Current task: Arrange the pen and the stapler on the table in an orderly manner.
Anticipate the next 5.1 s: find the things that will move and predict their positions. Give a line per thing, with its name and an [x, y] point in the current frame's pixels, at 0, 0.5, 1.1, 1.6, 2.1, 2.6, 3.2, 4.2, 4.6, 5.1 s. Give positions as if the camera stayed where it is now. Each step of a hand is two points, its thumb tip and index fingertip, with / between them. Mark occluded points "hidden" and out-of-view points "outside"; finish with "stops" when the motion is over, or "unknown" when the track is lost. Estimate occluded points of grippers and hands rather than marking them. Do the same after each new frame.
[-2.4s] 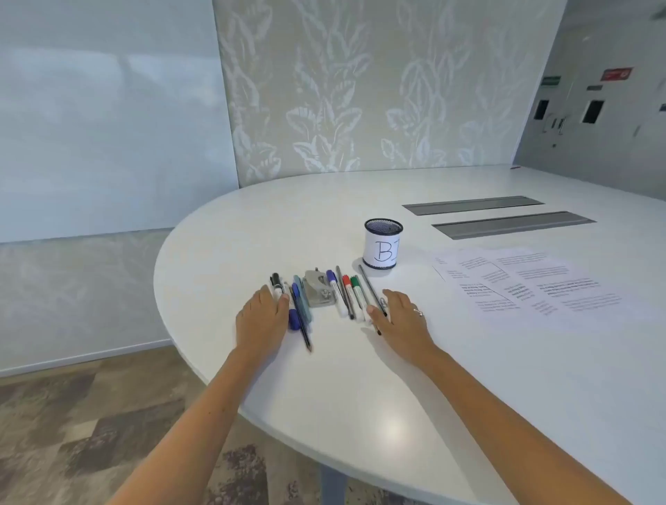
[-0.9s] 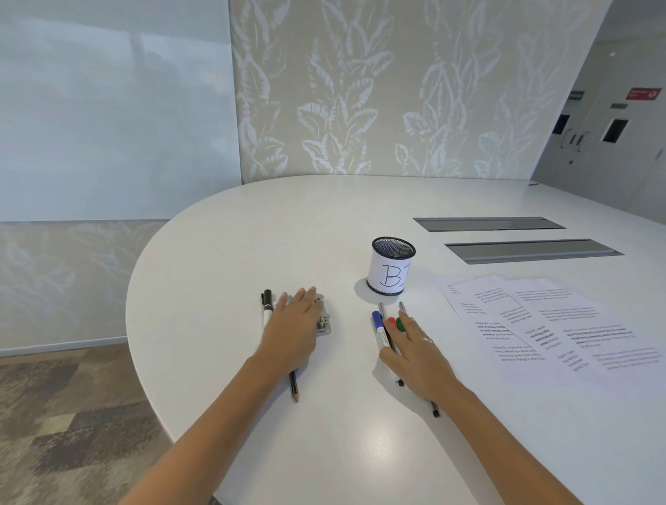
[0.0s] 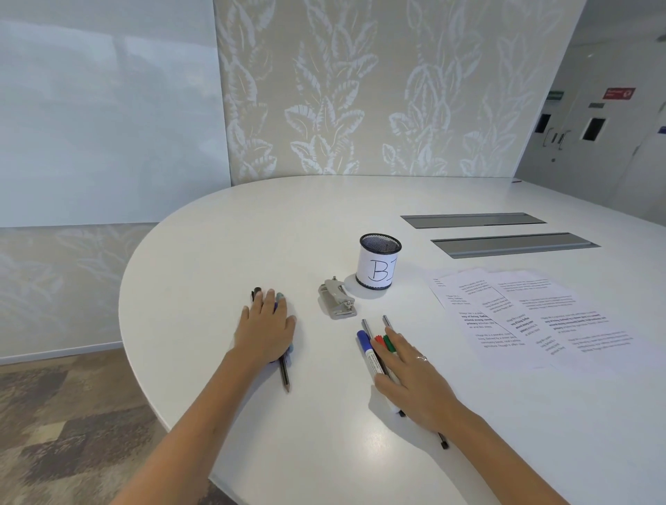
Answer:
grey metal hole punch: [336, 298] [336, 298] [336, 298] [331, 289] [337, 296] [390, 305] [427, 305] [426, 312] stops
bunch of blue, red and green markers and thin pens: [381, 355] [322, 348] [293, 313] [298, 323] stops
small paper clip: hidden hidden hidden hidden hidden [404, 424] [404, 424] [349, 351] [332, 329] [326, 326]
left hand: [286, 314]/[278, 291] [278, 317]/[271, 298] [272, 313]/[269, 294] [271, 325]/[273, 318] [270, 325]/[271, 315] [250, 347]/[256, 335] [275, 311]/[270, 298] [274, 312]/[271, 301] [271, 310]/[267, 296] [273, 305]/[270, 296]
right hand: [376, 370]/[371, 335] [315, 365]/[311, 332] [287, 319]/[289, 301] [318, 303]/[309, 299] [334, 310]/[327, 285] [388, 320]/[387, 294] [404, 345]/[409, 310] [309, 323]/[325, 306] [324, 351]/[341, 322] [324, 345]/[339, 316]

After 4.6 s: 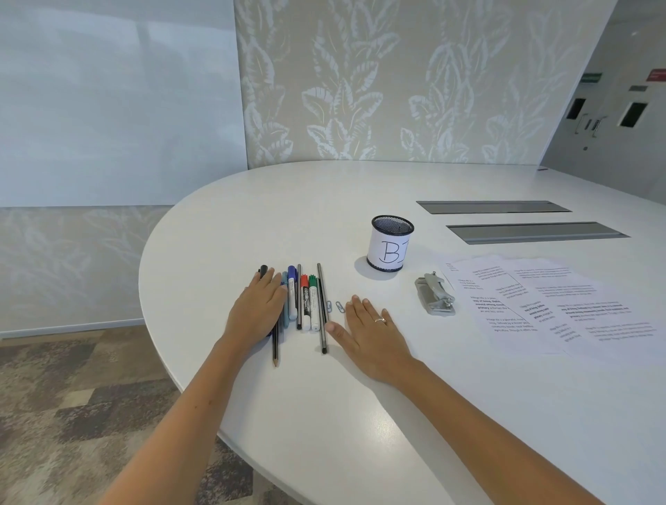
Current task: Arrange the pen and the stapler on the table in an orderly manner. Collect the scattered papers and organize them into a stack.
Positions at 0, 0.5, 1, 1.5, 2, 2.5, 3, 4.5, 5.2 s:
printed paper sheets: [546, 306] [546, 306] [546, 306] [544, 304] [531, 311] [527, 313] [531, 313] [494, 311] [517, 314]
left hand: [281, 287]/[278, 273] [283, 282]/[281, 273] [427, 281]/[442, 263] [517, 317]/[491, 294] [512, 307]/[492, 287] [508, 305]/[492, 285] [505, 305]/[491, 286] [480, 294]/[477, 295] [493, 294]/[493, 295]
right hand: [331, 326]/[349, 301] [331, 321]/[347, 296] [498, 296]/[490, 298] [549, 322]/[543, 311] [581, 292]/[591, 284] [585, 304]/[620, 304] [597, 307]/[617, 300] [548, 293]/[566, 289] outside

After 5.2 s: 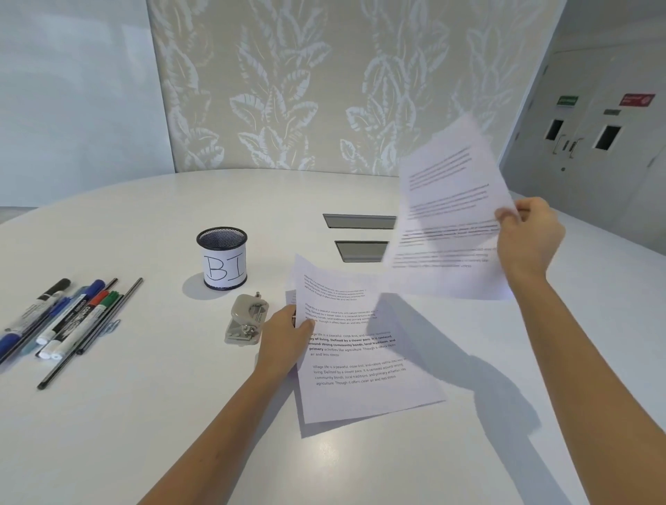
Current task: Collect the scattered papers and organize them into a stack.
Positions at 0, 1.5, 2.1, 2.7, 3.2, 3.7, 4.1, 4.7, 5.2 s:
printed paper sheets: [359, 342] [391, 335] [385, 332] [375, 310] [394, 211] [386, 254] [391, 262] [384, 252] [399, 241]
left hand: [305, 320]/[310, 320] [310, 302]/[289, 286] [307, 301]/[312, 302] [330, 286]/[331, 270] [342, 218]/[353, 202] [343, 243]/[354, 237] [352, 276]/[361, 269] [344, 217]/[349, 206] [328, 228]/[338, 224]
right hand: [509, 209]/[511, 208] [432, 321]/[432, 316] [425, 313]/[426, 313] [413, 295]/[408, 292] [428, 224]/[433, 211] [415, 262]/[414, 257] [402, 294]/[403, 288] [442, 252]/[451, 250] [485, 229]/[477, 212]

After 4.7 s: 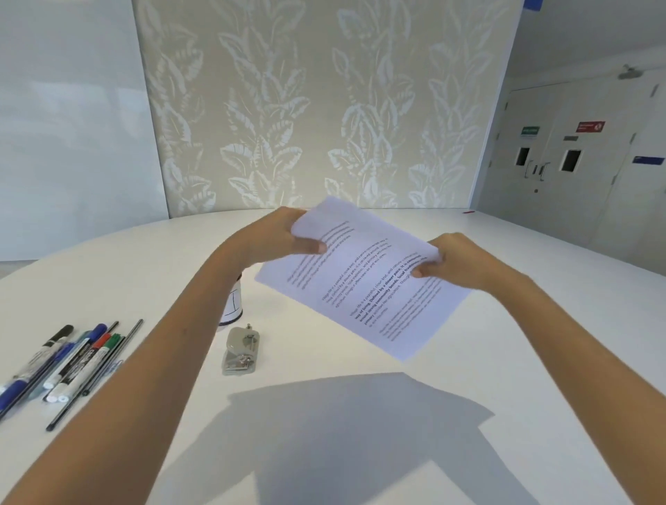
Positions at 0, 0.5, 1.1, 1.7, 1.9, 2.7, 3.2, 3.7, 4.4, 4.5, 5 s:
printed paper sheets: [364, 277] [376, 267] [373, 302] [371, 301] [381, 270] [370, 232] [365, 281] [368, 285] [371, 275] [370, 280] [381, 261]
left hand: [326, 249]/[331, 239] [314, 260]/[322, 255] [319, 297]/[326, 289] [319, 305]/[313, 284] [317, 255]/[269, 206] [330, 216]/[342, 215] [336, 260]/[347, 257] [336, 294]/[347, 293] [327, 252]/[327, 237] [331, 255]/[330, 257] [315, 257]/[323, 252]
right hand: [415, 274]/[423, 271] [448, 251]/[441, 237] [414, 313]/[418, 307] [406, 331]/[411, 320] [424, 291]/[427, 280] [420, 213]/[410, 213] [391, 269]/[392, 268] [381, 306]/[383, 299] [412, 282]/[413, 274] [415, 280]/[416, 274] [440, 260]/[433, 244]

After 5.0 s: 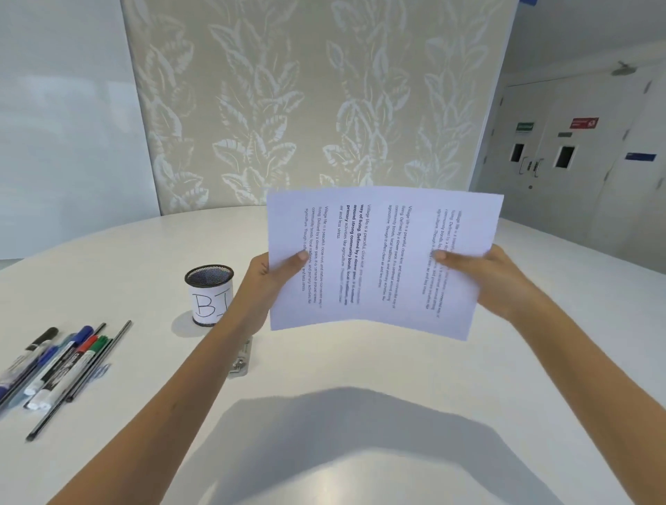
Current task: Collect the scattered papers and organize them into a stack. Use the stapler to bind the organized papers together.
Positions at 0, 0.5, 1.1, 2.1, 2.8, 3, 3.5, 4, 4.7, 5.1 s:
grey metal hole punch: [241, 359] [241, 359] hidden hidden [231, 354] [229, 354] [271, 320] [286, 312] [291, 314] [294, 315]
printed paper sheets: [377, 260] [366, 310] [372, 295] [373, 279] [377, 326] [374, 335] [363, 322] [371, 306] [364, 310] [367, 310]
left hand: [308, 257]/[317, 252] [318, 316]/[321, 304] [305, 288]/[264, 243] [313, 279]/[323, 278] [237, 330]/[224, 344] [239, 333]/[230, 341] [272, 310]/[277, 312] [281, 301]/[288, 303] [291, 300]/[298, 303] [293, 302]/[303, 305]
right hand: [438, 259]/[430, 243] [404, 322]/[404, 309] [420, 312]/[419, 301] [446, 237]/[446, 231] [410, 315]/[408, 310] [408, 322]/[405, 317] [401, 302]/[400, 305] [409, 281]/[407, 285] [400, 283]/[397, 285] [407, 287]/[402, 287]

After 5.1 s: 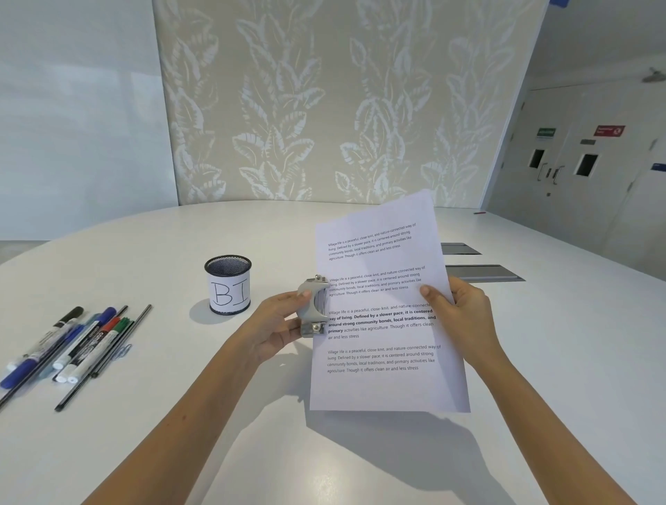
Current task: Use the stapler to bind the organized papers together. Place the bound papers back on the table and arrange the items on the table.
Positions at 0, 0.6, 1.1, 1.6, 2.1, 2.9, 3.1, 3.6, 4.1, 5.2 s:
grey metal hole punch: [313, 307] [318, 313] [319, 322] [319, 321] [309, 313] [227, 341] [232, 337] [231, 338] [230, 339] hidden
printed paper sheets: [383, 307] [390, 316] [386, 324] [382, 323] [396, 316] [421, 330] [430, 308] [409, 322] [416, 260] [410, 265]
left hand: [311, 295]/[319, 299] [319, 301]/[319, 300] [320, 308]/[321, 314] [318, 311]/[319, 315] [309, 300]/[312, 301] [240, 325]/[235, 332] [234, 325]/[230, 323] [274, 292]/[248, 273] [365, 264]/[379, 255] [344, 236]/[292, 194]
right hand: [424, 286]/[420, 286] [430, 295]/[427, 299] [423, 307]/[420, 312] [420, 308]/[417, 315] [435, 305]/[432, 308] [450, 340]/[446, 343] [449, 341]/[447, 347] [446, 313]/[441, 313] [457, 277]/[448, 270] [449, 305]/[453, 298]

